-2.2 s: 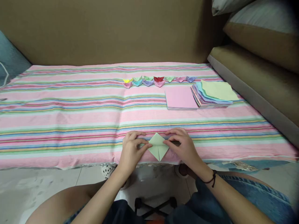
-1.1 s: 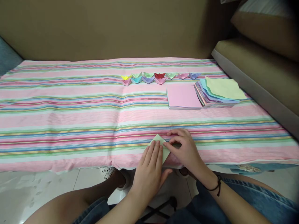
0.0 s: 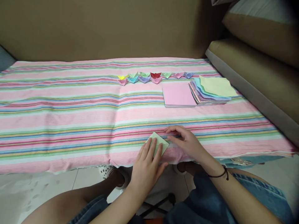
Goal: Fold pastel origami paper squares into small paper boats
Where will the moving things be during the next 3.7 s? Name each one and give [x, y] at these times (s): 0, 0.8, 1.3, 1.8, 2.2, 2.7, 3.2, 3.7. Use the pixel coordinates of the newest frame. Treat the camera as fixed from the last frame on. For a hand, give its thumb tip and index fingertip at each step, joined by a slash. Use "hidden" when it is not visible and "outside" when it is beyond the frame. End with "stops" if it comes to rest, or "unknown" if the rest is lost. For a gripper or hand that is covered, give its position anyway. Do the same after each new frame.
light green folded origami paper: [157, 145] [155, 149] [156, 153] [157, 148] [162, 158] [159, 150] [157, 156] [161, 147]
left hand: [165, 161]/[162, 145] [147, 158]/[144, 147] [144, 156]/[157, 146] [153, 149]/[155, 144] [148, 138]/[150, 143] [155, 145]/[149, 133] [159, 150]/[147, 134] [148, 142]/[135, 128]
right hand: [169, 136]/[167, 134] [163, 140]/[163, 137] [162, 161]/[155, 144] [161, 152]/[159, 145] [165, 173]/[155, 142] [160, 146]/[158, 141] [158, 149]/[163, 154] [169, 139]/[169, 139]

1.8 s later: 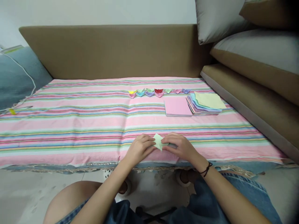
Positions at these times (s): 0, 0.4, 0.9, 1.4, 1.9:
light green folded origami paper: [158, 142] [161, 144] [160, 139] [158, 143] [160, 136]
left hand: [156, 148]/[158, 145] [153, 137]/[154, 142] [158, 142]/[153, 133] [160, 146]/[151, 134] [152, 139]/[143, 129]
right hand: [162, 149]/[161, 145] [165, 162]/[158, 141] [162, 143]/[160, 141] [160, 145]/[164, 150] [168, 137]/[169, 139]

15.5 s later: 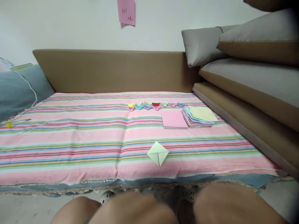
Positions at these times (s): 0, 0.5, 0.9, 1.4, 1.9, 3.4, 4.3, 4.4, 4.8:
left hand: [155, 192]/[161, 185] [157, 168]/[159, 153] [156, 159]/[158, 155] [154, 150]/[155, 148] [151, 152]/[148, 148] [163, 165]/[158, 153] [162, 164]/[158, 153] [161, 164]/[157, 153] [151, 161]/[149, 153]
right hand: [178, 191]/[172, 184] [163, 171]/[163, 175] [165, 163]/[166, 167] [158, 149]/[157, 144] [158, 148]/[158, 144] [158, 148]/[160, 143] [159, 149]/[154, 145] stops

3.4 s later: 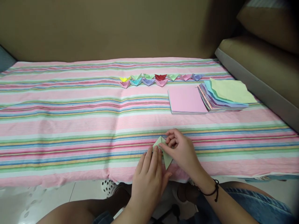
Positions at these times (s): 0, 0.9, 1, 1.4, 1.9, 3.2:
light green folded origami paper: [163, 151] [162, 153] [162, 154] [163, 152] [164, 155] [175, 172]
left hand: [169, 169]/[162, 151] [167, 167]/[162, 150] [166, 168]/[161, 151] [151, 164]/[150, 152] [153, 153]/[154, 150] [161, 161]/[162, 163]
right hand: [162, 144]/[165, 136] [163, 145]/[156, 139] [163, 145]/[157, 139] [163, 144]/[157, 139] [166, 150]/[164, 149] [166, 162]/[173, 129]

